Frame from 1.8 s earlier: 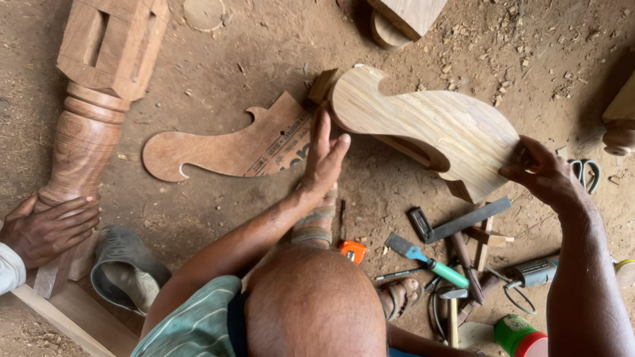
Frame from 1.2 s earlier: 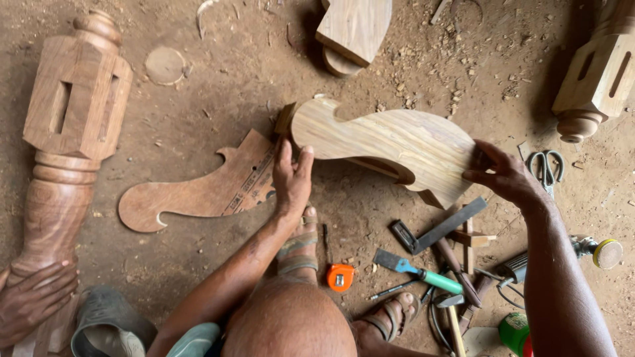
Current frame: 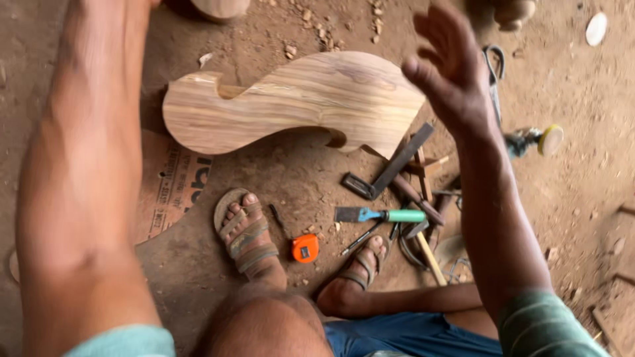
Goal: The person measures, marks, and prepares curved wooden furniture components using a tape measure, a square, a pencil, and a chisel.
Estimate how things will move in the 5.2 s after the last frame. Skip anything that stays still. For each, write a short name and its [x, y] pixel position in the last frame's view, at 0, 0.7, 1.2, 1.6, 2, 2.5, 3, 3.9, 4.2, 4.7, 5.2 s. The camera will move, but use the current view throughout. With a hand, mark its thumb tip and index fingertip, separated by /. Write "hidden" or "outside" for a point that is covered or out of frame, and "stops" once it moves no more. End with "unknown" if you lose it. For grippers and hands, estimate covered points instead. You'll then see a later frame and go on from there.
curved greyish-brown wooden piece: [238, 10] [295, 113] [332, 83] [339, 96] [329, 100] [323, 100] [316, 100] [320, 96] stops
right hand: [403, 83]/[425, 19] [427, 205]/[405, 133] [509, 83]/[471, 87] [470, 79]/[458, 79] [456, 83]/[451, 80] [446, 81]/[443, 81] [440, 80]/[438, 80] [428, 139]/[428, 84] [426, 140]/[430, 86] [425, 145]/[432, 92] [426, 145]/[432, 92]

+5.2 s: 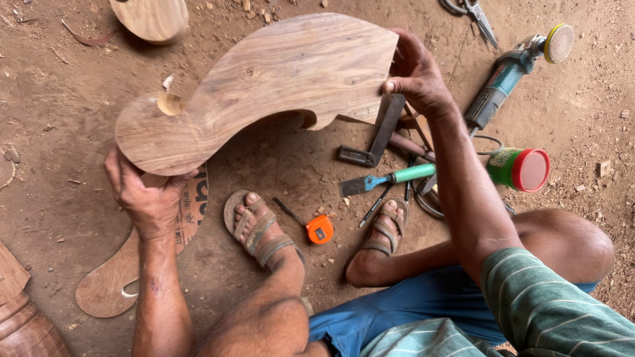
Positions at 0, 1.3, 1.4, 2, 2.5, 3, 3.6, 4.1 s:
curved greyish-brown wooden piece: [266, 81] [269, 79] [269, 79] [269, 78] [260, 86] [258, 91] [259, 88] [243, 100]
left hand: [196, 169]/[129, 141] [196, 167]/[138, 145] [195, 167]/[138, 145] [197, 167]/[133, 140] [140, 173]/[125, 132] [137, 168]/[123, 136] [140, 165]/[123, 133] [204, 165]/[124, 127]
right hand: [387, 91]/[384, 33] [387, 85]/[383, 33] [387, 84]/[383, 32] [387, 85]/[382, 31] [349, 70]/[355, 13] [371, 44]/[368, 28] [377, 38]/[372, 25] [299, 94]/[286, 16]

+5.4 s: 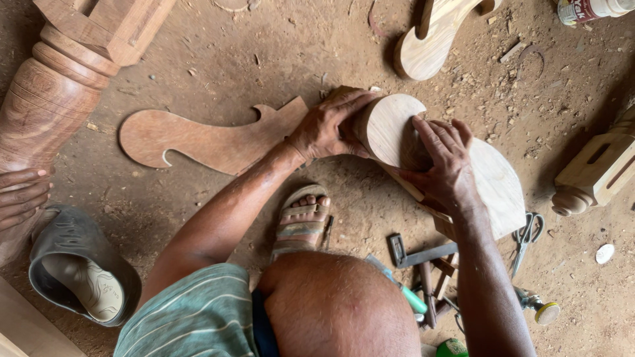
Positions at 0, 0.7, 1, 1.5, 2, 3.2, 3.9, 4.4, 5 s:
left hand: [369, 159]/[371, 93] [359, 155]/[358, 94] [343, 158]/[324, 123] [362, 161]/[347, 152] [367, 163]/[356, 102] [355, 153]/[358, 94] [373, 166]/[366, 95] stops
right hand: [397, 177]/[415, 118] [396, 177]/[417, 117] [392, 174]/[417, 116] [394, 174]/[418, 118] [406, 169]/[410, 120] [403, 171]/[408, 128] stops

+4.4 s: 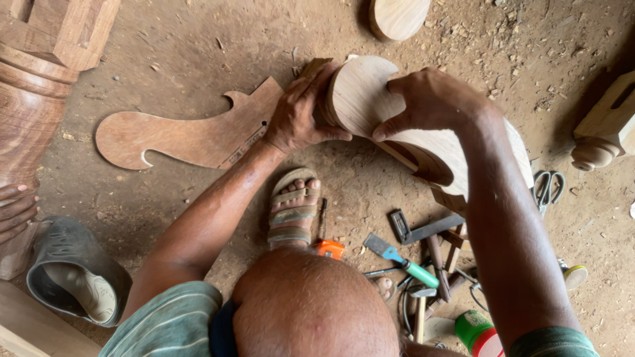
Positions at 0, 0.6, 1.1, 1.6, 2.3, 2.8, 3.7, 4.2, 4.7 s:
curved greyish-brown wooden piece: [437, 133] [436, 135] [442, 122] [442, 123] [442, 129] [451, 137] [440, 127] [445, 135] [448, 139]
black metal try square: [430, 229] [430, 229] [430, 229] [430, 229] [430, 229] [440, 222] [449, 246] [416, 265] [515, 281]
left hand: [349, 141]/[330, 62] [351, 141]/[333, 64] [353, 139]/[328, 62] [353, 140]/[330, 64] [361, 138]/[342, 74] [353, 144]/[339, 76] [344, 101]/[334, 70] [346, 99]/[339, 73] [345, 92]/[357, 54]
right hand: [377, 143]/[386, 95] [373, 145]/[386, 96] [371, 149]/[391, 86] [374, 151]/[394, 88] [605, 238]/[591, 240] [418, 228]/[433, 234] [434, 251]/[441, 246] [442, 258]/[438, 249] [492, 280]/[512, 271]

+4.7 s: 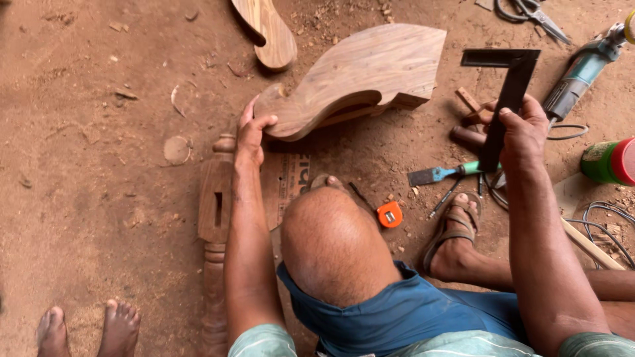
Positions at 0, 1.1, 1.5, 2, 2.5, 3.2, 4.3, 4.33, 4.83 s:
black metal try square: [512, 94] [470, 111] [460, 115] [458, 117] [487, 109] [439, 150] [426, 139] stops
left hand: [272, 117]/[263, 94] [284, 83]/[278, 83] [314, 112]/[293, 80] [321, 118]/[301, 65] stops
right hand: [500, 112]/[510, 90] [472, 118]/[493, 95] [465, 122]/[482, 97] [461, 124]/[478, 100] [478, 118]/[482, 109] [444, 154]/[445, 141] [425, 140]/[425, 135] stops

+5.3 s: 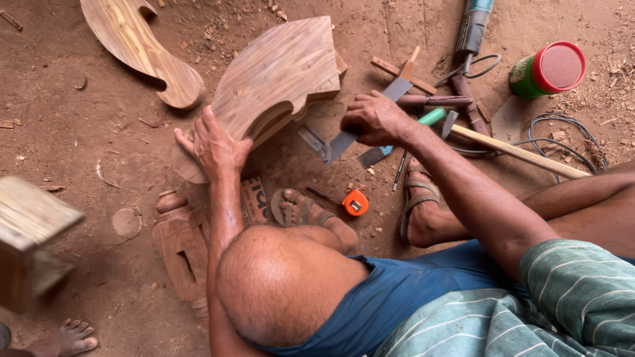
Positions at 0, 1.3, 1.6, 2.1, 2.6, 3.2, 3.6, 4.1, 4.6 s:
curved greyish-brown wooden piece: [266, 83] [146, 231] [183, 195] [178, 201] [176, 205] [170, 217] [171, 218] [176, 203] [186, 153]
black metal try square: [352, 131] hidden [97, 181] [102, 211] [105, 217] [123, 237] [85, 205] [352, 124] [386, 116]
left hand: [246, 143]/[203, 103] [202, 197]/[201, 181] [212, 168]/[227, 164] [211, 166]/[219, 164] [209, 168]/[218, 165] [204, 177]/[211, 167] [222, 187]/[202, 187] [243, 161]/[191, 166] [232, 167]/[178, 155]

